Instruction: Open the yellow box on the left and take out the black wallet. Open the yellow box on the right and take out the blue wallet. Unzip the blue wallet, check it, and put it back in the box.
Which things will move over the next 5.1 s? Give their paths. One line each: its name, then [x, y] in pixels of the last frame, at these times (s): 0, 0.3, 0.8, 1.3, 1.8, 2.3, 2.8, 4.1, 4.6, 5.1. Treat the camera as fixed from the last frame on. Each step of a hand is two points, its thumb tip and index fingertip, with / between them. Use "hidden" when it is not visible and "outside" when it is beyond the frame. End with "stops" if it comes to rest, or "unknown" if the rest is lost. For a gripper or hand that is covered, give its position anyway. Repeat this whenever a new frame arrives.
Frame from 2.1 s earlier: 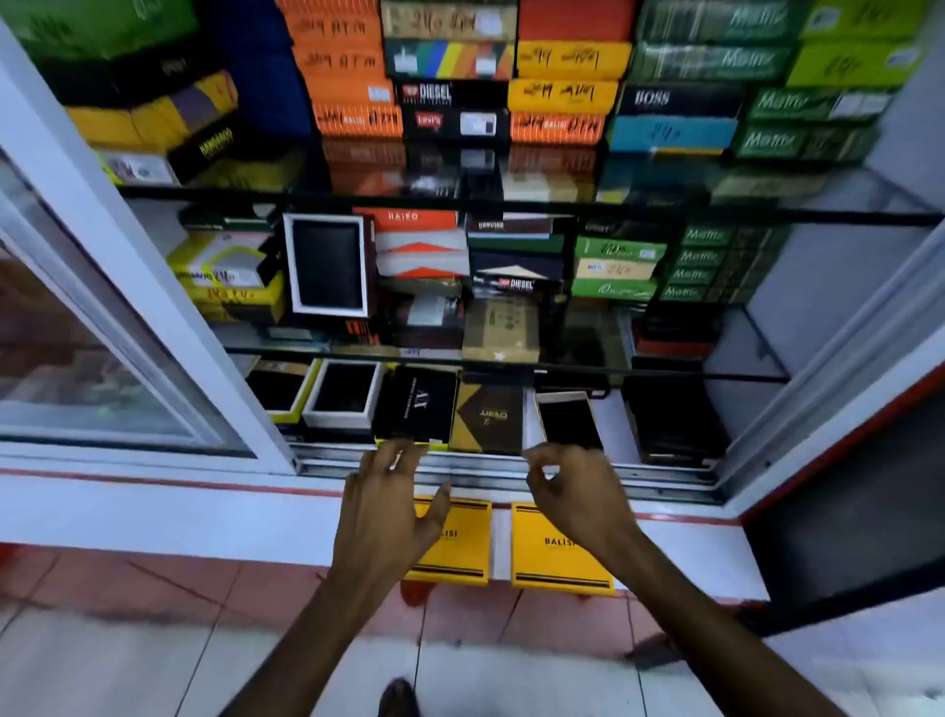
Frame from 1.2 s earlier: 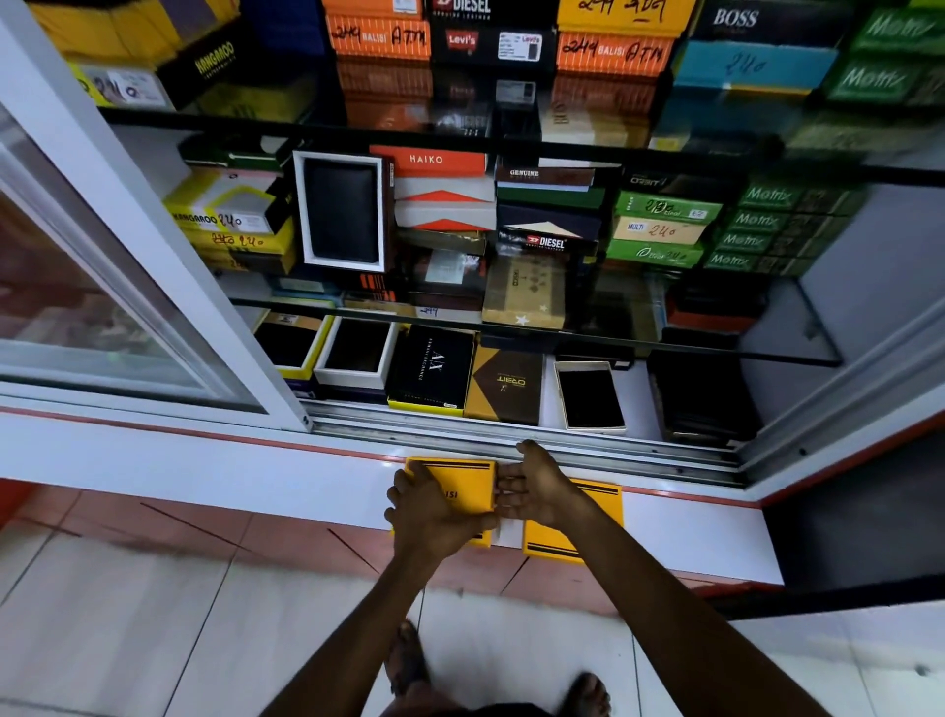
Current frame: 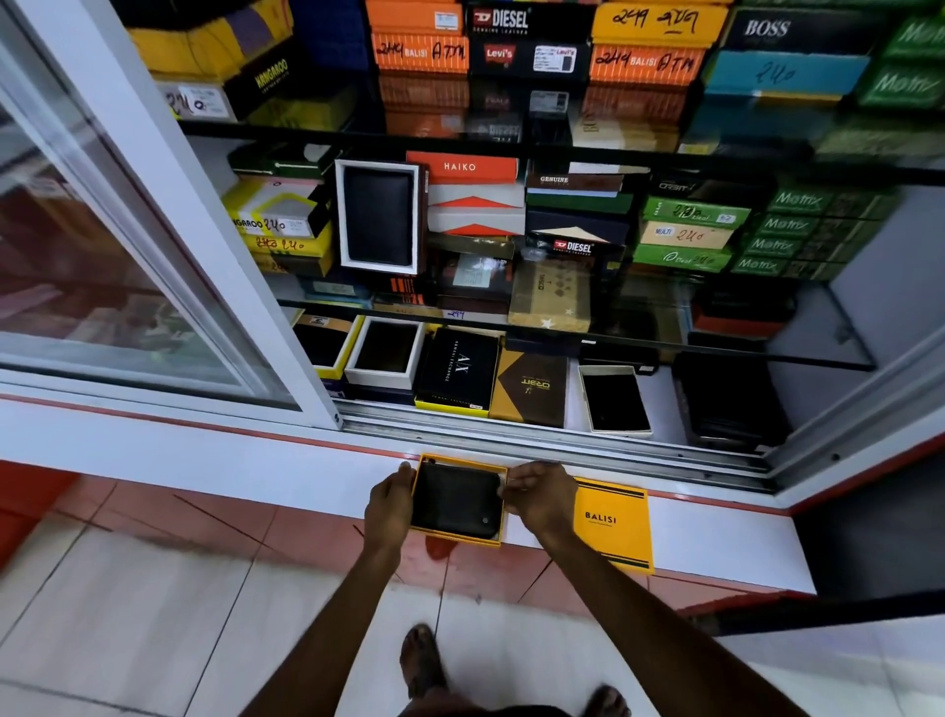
black zip wallet: [456, 500] [476, 500] stops
blue zip wallet: hidden hidden hidden [640, 524] [621, 517] [611, 519] [628, 478] [615, 317] [647, 290] [644, 324]
yellow Balisi box lid: [607, 523] [607, 523] [613, 518] [610, 496] hidden hidden hidden hidden hidden hidden
left hand: [406, 464]/[425, 482] [454, 452]/[458, 451] [632, 511]/[579, 494] [622, 495]/[604, 501] [553, 515]/[560, 499] [569, 514]/[576, 521] [597, 459]/[601, 461] [568, 312]/[570, 328] [616, 307]/[629, 309] [591, 334]/[597, 335]
right hand: [500, 499]/[508, 490] [578, 486]/[578, 479] [677, 499]/[643, 524] [659, 531]/[651, 539] [672, 533]/[674, 520] [634, 506]/[644, 516] [661, 484]/[661, 471] [676, 352]/[682, 344] [658, 364]/[658, 353] [752, 322]/[743, 315]

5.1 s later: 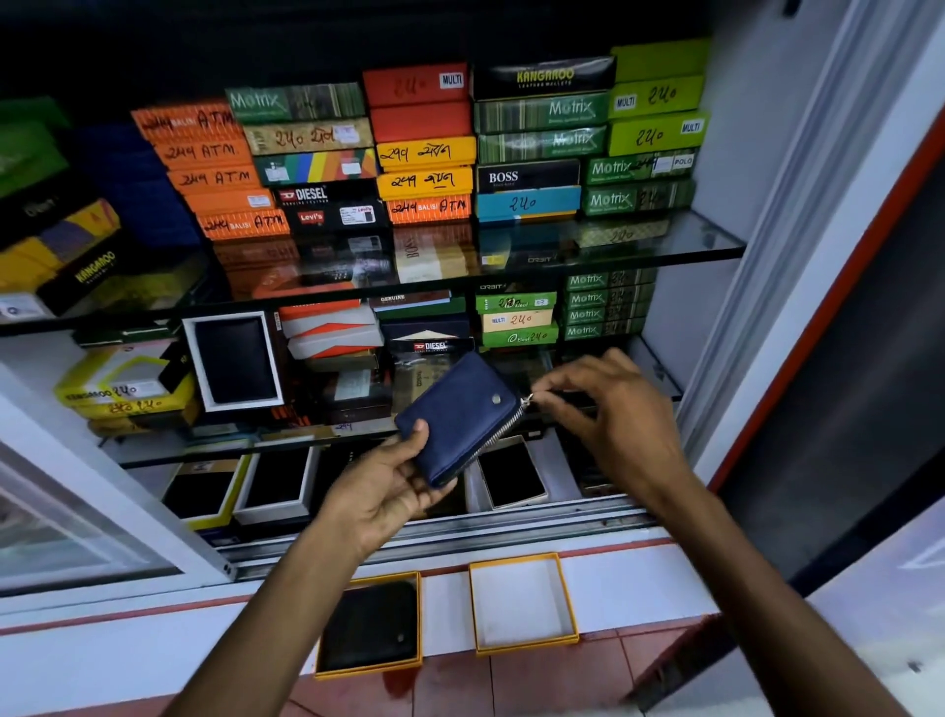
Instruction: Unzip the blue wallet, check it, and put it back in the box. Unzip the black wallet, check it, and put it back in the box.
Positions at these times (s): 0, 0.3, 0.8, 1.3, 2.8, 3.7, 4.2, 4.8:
black zip wallet: [371, 624] [371, 624] [371, 624] [371, 624] [362, 620] [345, 621] [348, 578] [333, 524]
blue zip wallet: [459, 417] [468, 465] [485, 460] [489, 482] [502, 601] stops
left hand: [432, 430]/[439, 429] [432, 459]/[458, 439] [449, 449]/[468, 449] [441, 518]/[450, 494] [340, 618]/[332, 622] [329, 618]/[334, 642] [356, 545]/[362, 532] [320, 488]/[336, 485]
right hand: [537, 397]/[536, 390] [518, 388]/[512, 390] [513, 378]/[501, 398] [551, 502]/[542, 479] [400, 607]/[399, 619] [374, 600]/[389, 588] [380, 506]/[355, 481] [410, 470]/[410, 462]

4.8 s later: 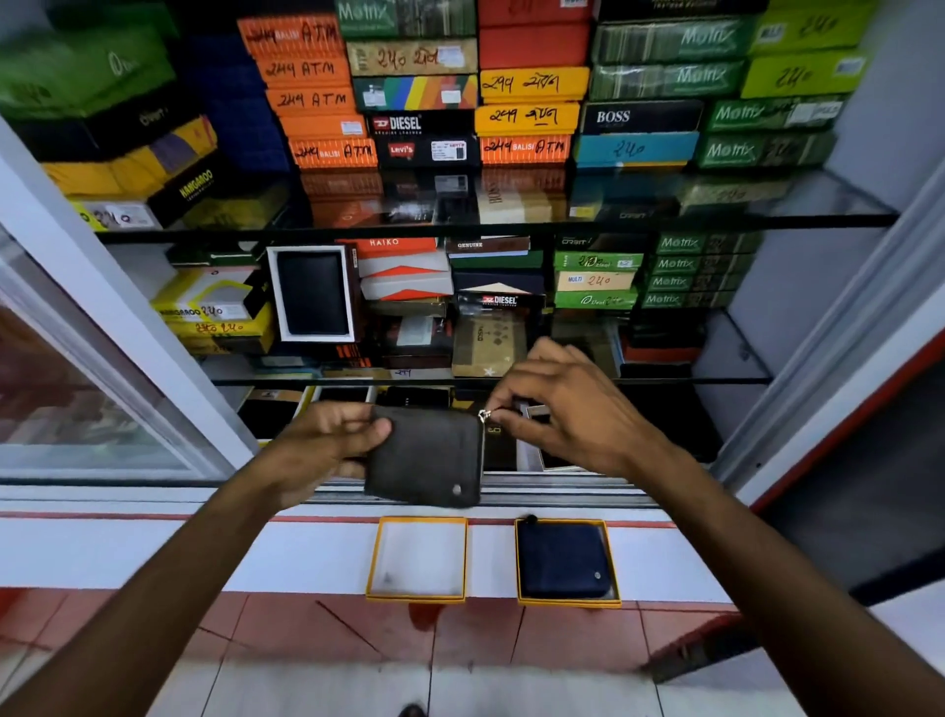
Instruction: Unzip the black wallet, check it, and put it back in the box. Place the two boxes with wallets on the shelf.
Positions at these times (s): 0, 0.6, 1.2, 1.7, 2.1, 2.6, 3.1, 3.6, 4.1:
black zip wallet: [424, 455] [465, 361] [471, 377] [503, 458] [511, 435] [477, 452] [423, 525] [420, 557] [413, 427]
yellow box tray: [419, 557] [419, 557] [419, 557] [419, 557] [419, 557] [419, 557] [419, 557] [420, 558] [412, 427]
left hand: [398, 423]/[407, 423] [434, 383]/[450, 392] [434, 394]/[444, 381] [465, 429]/[490, 413] [462, 420]/[481, 409] [406, 476]/[430, 465] [390, 522]/[380, 503] [390, 545]/[382, 550] [365, 426]/[354, 404]
right hand: [489, 416]/[488, 408] [477, 433]/[482, 431] [553, 375]/[553, 369] [494, 375]/[485, 373] [554, 342]/[535, 352] [543, 454]/[534, 434] [458, 549]/[462, 537] [450, 556]/[464, 566] [478, 430]/[470, 417]

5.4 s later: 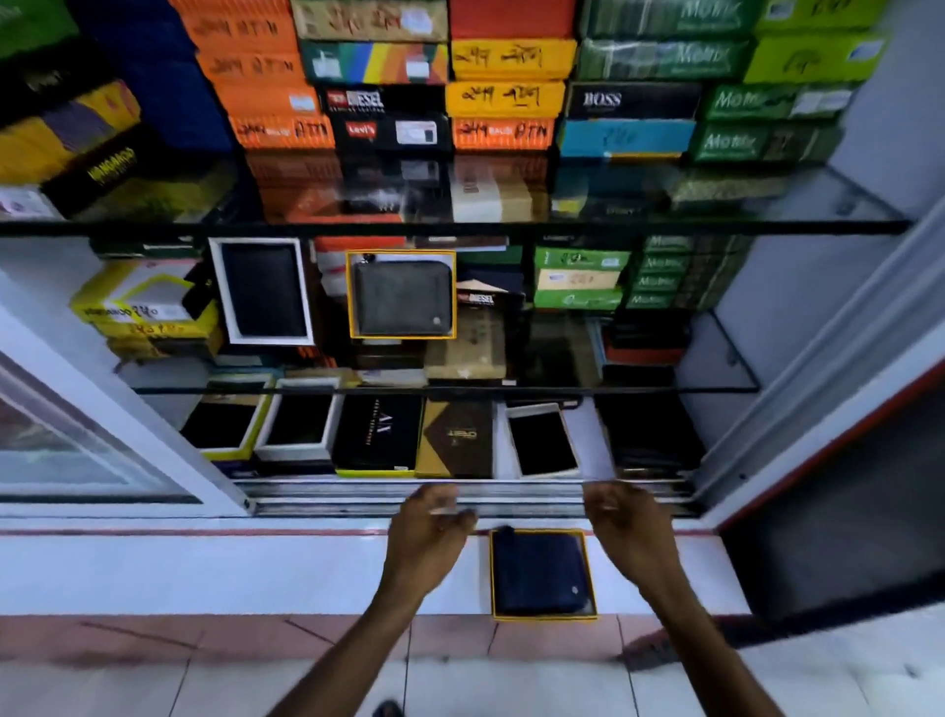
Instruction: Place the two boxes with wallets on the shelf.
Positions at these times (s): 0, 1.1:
blue zip wallet: [540, 572] [546, 327]
yellow box tray: [542, 574] [549, 326]
left hand: [475, 514]/[464, 501] [476, 329]/[489, 304]
right hand: [590, 502]/[579, 502] [618, 313]/[606, 304]

